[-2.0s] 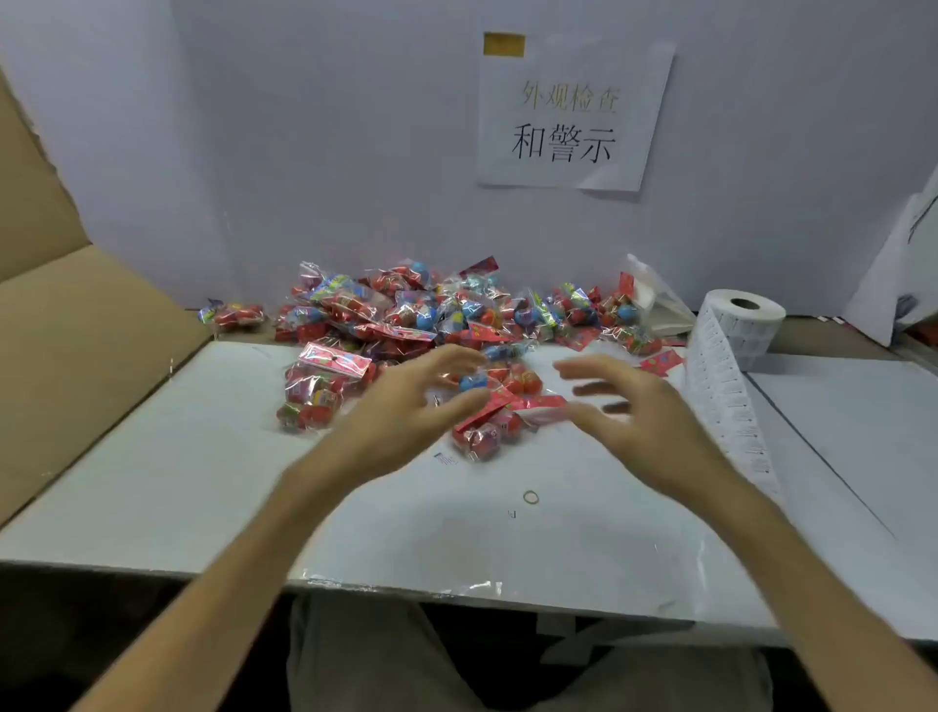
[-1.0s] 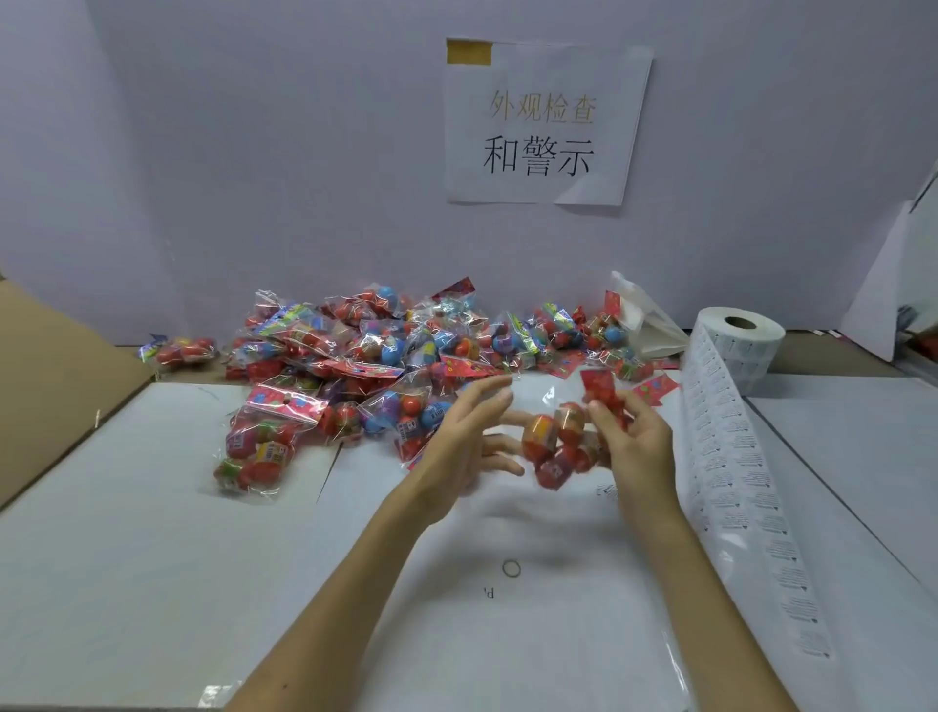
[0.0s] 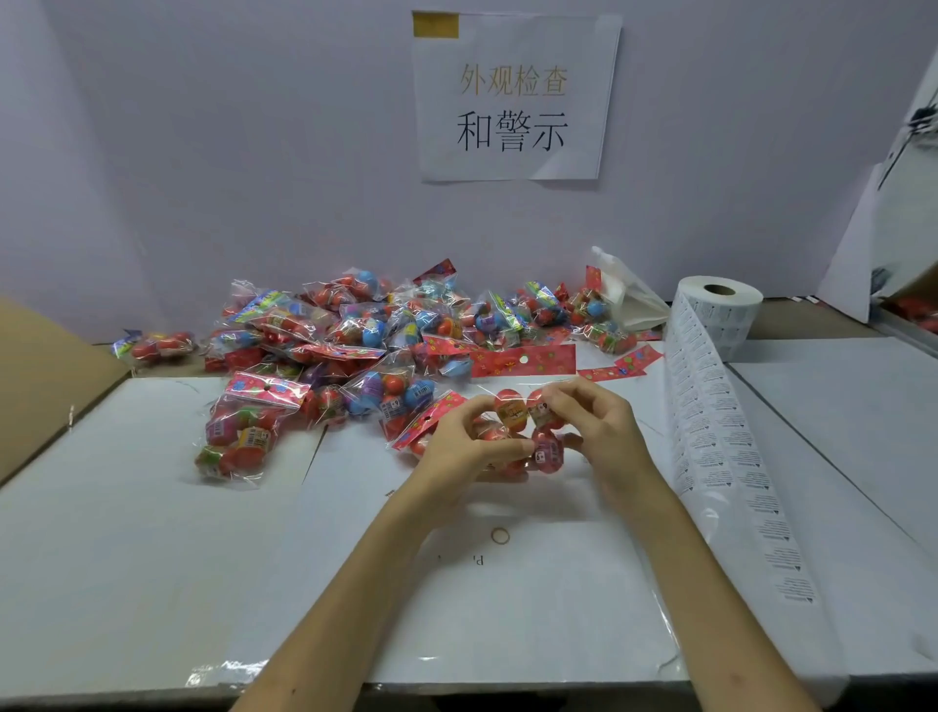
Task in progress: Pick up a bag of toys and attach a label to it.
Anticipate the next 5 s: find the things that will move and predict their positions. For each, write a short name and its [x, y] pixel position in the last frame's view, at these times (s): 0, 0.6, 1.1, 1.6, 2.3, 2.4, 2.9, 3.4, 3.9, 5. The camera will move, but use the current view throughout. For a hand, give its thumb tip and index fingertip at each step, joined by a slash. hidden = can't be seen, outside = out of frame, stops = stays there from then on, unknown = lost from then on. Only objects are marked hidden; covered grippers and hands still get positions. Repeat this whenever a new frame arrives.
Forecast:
white label roll with trailing strip: [714, 404] [714, 404] [714, 404] [714, 404] [658, 455] [637, 460] [632, 469] [622, 467] [623, 468] [750, 423]
small white printed label: hidden hidden hidden hidden hidden hidden hidden hidden [594, 489] [524, 419]
left hand: [536, 448]/[523, 411] [508, 411]/[516, 423] [515, 415]/[507, 405] [515, 418]/[478, 369] [535, 431]/[537, 423] [576, 455]/[570, 450] [628, 510]/[608, 479] [611, 496]/[606, 492] [597, 483]/[599, 494] [529, 414]/[524, 383]
right hand: [542, 391]/[538, 403] [530, 402]/[526, 412] [544, 408]/[547, 413] [675, 377]/[698, 343] [660, 528]/[626, 487] [639, 531]/[605, 491] [640, 502]/[609, 489] [623, 517]/[596, 501] [626, 520]/[597, 501] [891, 517]/[878, 487]

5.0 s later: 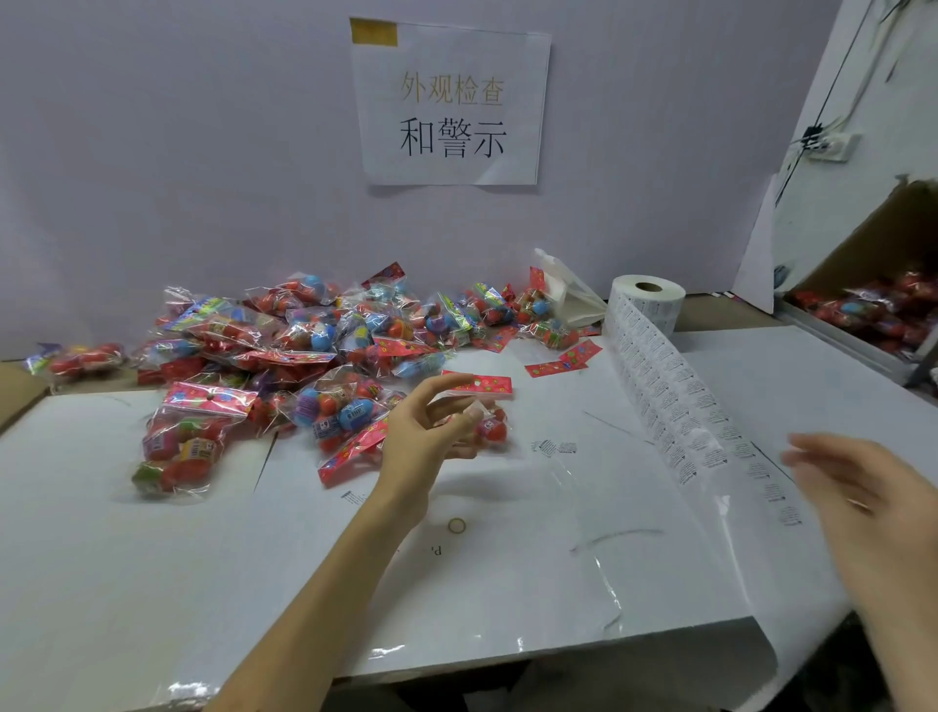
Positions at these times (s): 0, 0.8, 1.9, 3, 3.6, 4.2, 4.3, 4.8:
bag of toy eggs with red header card: [481, 411] [481, 411] [467, 373] [423, 365] [399, 369] [393, 374] [399, 375] [437, 373]
small white printed label: [475, 413] [468, 425] [540, 347] [492, 345] [458, 361] [451, 372] [444, 374] [475, 398]
left hand: [479, 407]/[473, 378] [482, 434]/[473, 383] [461, 409]/[429, 382] [423, 378]/[451, 388] [432, 389]/[438, 372] [431, 393]/[439, 376] [433, 395]/[437, 379] [458, 390]/[464, 378]
right hand: [786, 475]/[774, 449] [472, 422]/[472, 419] [506, 388]/[539, 347] [526, 374]/[492, 352] [495, 391]/[461, 369] [466, 416]/[458, 367] [466, 430]/[476, 367] [477, 391]/[474, 388]

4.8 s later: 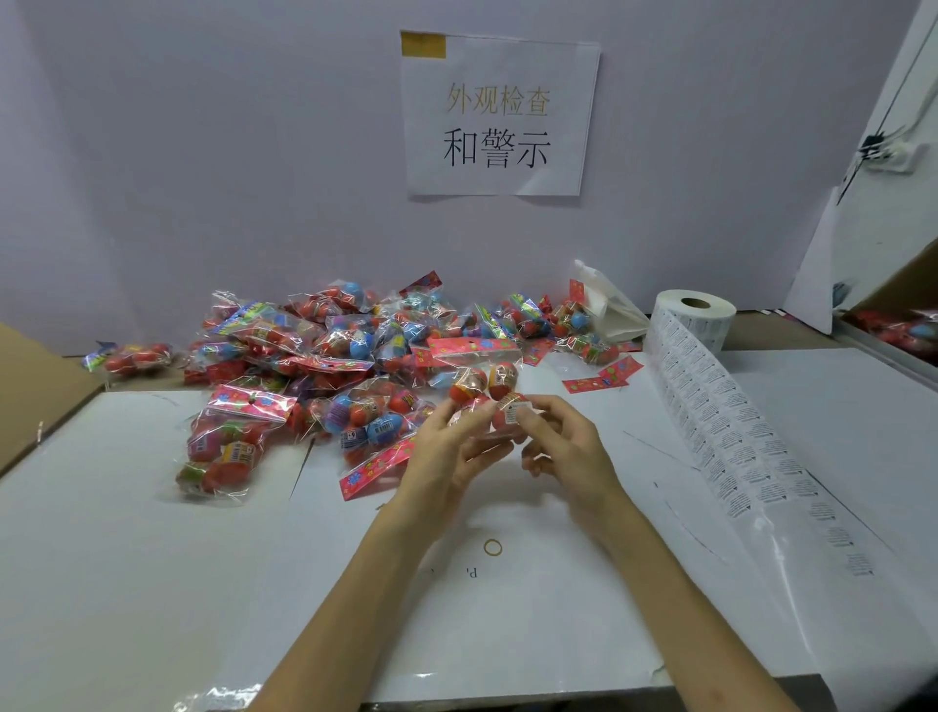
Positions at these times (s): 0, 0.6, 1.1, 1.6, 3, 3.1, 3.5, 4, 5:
bag of toy eggs with red header card: [482, 389] [484, 391] [485, 392] [489, 395] [485, 395] [483, 395] [478, 393] [512, 408] [508, 435]
small white printed label: [514, 414] [507, 428] [509, 427] [516, 427] [513, 427] [510, 427] [499, 432] [535, 458] [531, 479]
left hand: [499, 405]/[503, 393] [503, 414]/[495, 396] [507, 410]/[501, 395] [521, 443]/[509, 403] [514, 427]/[501, 402] [508, 425]/[499, 401] [489, 426]/[485, 403] [524, 453]/[516, 418] [498, 416]/[503, 425]
right hand: [517, 407]/[513, 403] [511, 421]/[516, 422] [518, 412]/[520, 414] [520, 416]/[518, 413] [519, 413]/[517, 429] [518, 412]/[514, 428] [508, 424]/[505, 421] [529, 402]/[523, 401] [525, 419]/[518, 414]

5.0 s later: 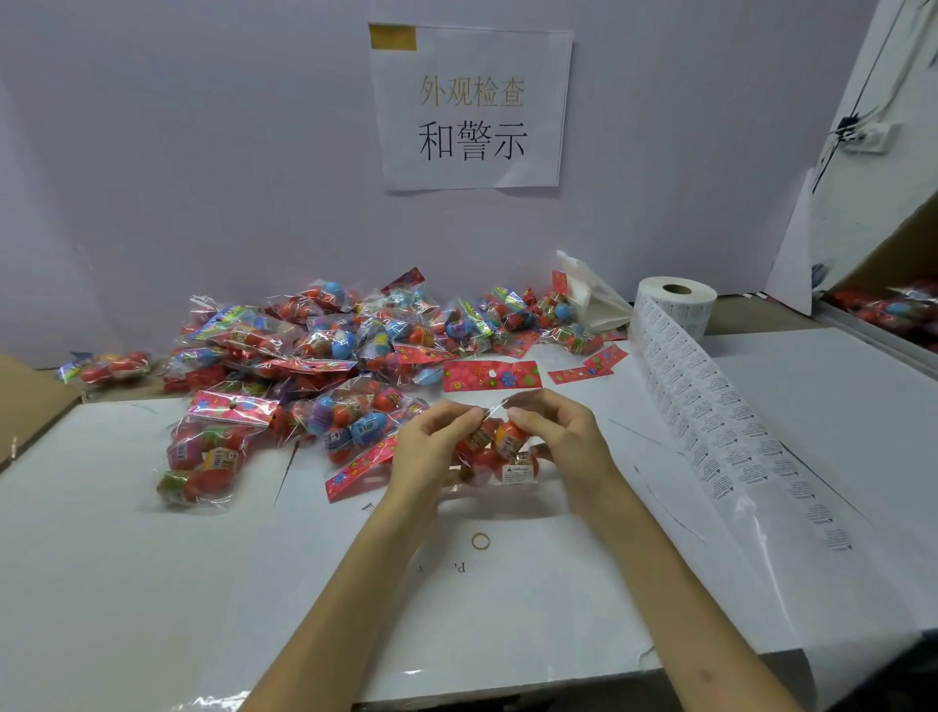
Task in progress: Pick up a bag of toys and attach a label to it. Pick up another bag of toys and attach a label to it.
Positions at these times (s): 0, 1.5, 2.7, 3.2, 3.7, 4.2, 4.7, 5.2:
bag of toy eggs with red header card: [494, 429] [498, 429] hidden [88, 434] stops
bag of toy eggs with blue-green header card: hidden hidden hidden hidden hidden [507, 312] [483, 373] [463, 384]
small white printed label: [517, 471] [489, 447] hidden hidden hidden hidden hidden hidden
left hand: [482, 410]/[487, 419] [464, 399]/[452, 390] [459, 410]/[482, 423] [450, 420]/[469, 426] [446, 424]/[461, 424] [452, 416]/[466, 417] [451, 380]/[462, 386] [464, 397]/[460, 380]
right hand: [509, 412]/[502, 408] [541, 381]/[536, 363] [721, 284]/[703, 280] [511, 348]/[507, 299] [459, 345]/[434, 306] [503, 325]/[523, 286] [478, 399]/[506, 346] [478, 379]/[510, 337]

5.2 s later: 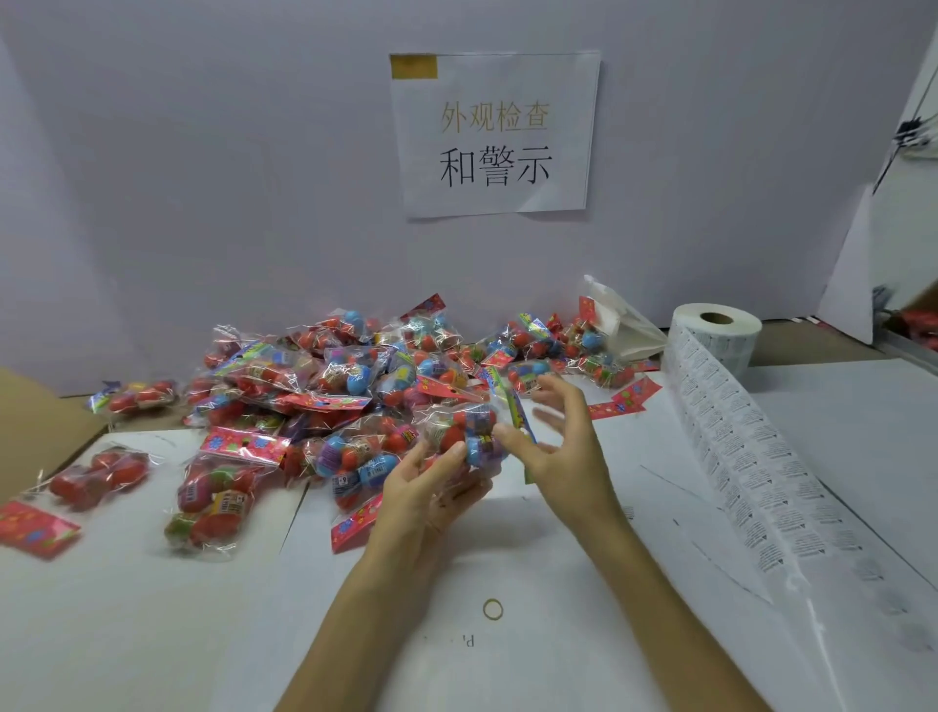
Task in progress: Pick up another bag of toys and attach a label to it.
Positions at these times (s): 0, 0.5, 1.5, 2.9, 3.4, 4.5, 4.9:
bag of toy eggs with blue-green header card: [476, 430] [480, 428] [482, 463] [469, 435] [487, 483] [502, 433] [470, 449]
left hand: [477, 446]/[474, 425] [471, 444]/[464, 437] [492, 460]/[489, 454] [474, 453]/[473, 431] [495, 450]/[501, 455] [479, 476]/[463, 446] [483, 484]/[472, 466]
right hand: [493, 426]/[528, 379] [489, 441]/[492, 436] [505, 441]/[498, 445] [519, 408]/[496, 422] [498, 445]/[501, 451] [520, 439]/[516, 442] [711, 438]/[714, 412]

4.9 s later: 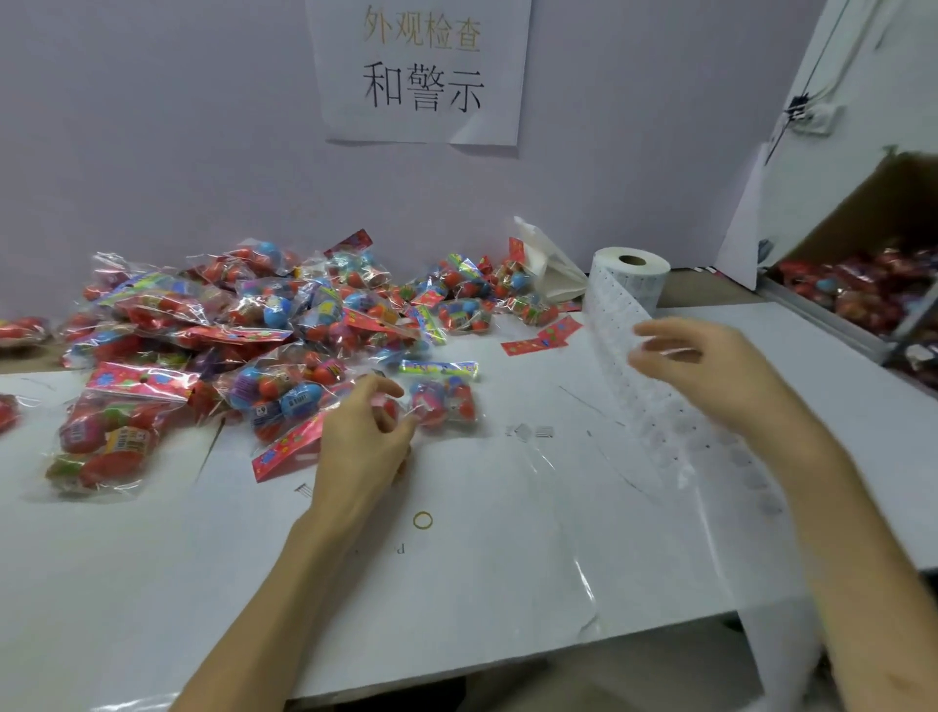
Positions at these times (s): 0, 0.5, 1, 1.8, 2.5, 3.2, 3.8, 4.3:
white label roll with trailing strip: [667, 404] [671, 434] [475, 362] [454, 354] [462, 368] [462, 372] [469, 372] [555, 393]
small white printed label: hidden hidden hidden hidden hidden [477, 394] [485, 388] [602, 332]
left hand: [413, 411]/[403, 394] [417, 405]/[424, 403] [438, 371]/[481, 390] [446, 419]/[459, 386] [453, 432]/[459, 394] [445, 434]/[417, 360] [450, 437]/[443, 362] [492, 440]/[515, 425]
right hand: [623, 354]/[626, 332] [697, 469]/[667, 462] [476, 399]/[455, 364] [472, 381]/[478, 359] [463, 413]/[480, 405] [500, 390]/[502, 402] [493, 391]/[499, 397] [618, 322]/[621, 330]

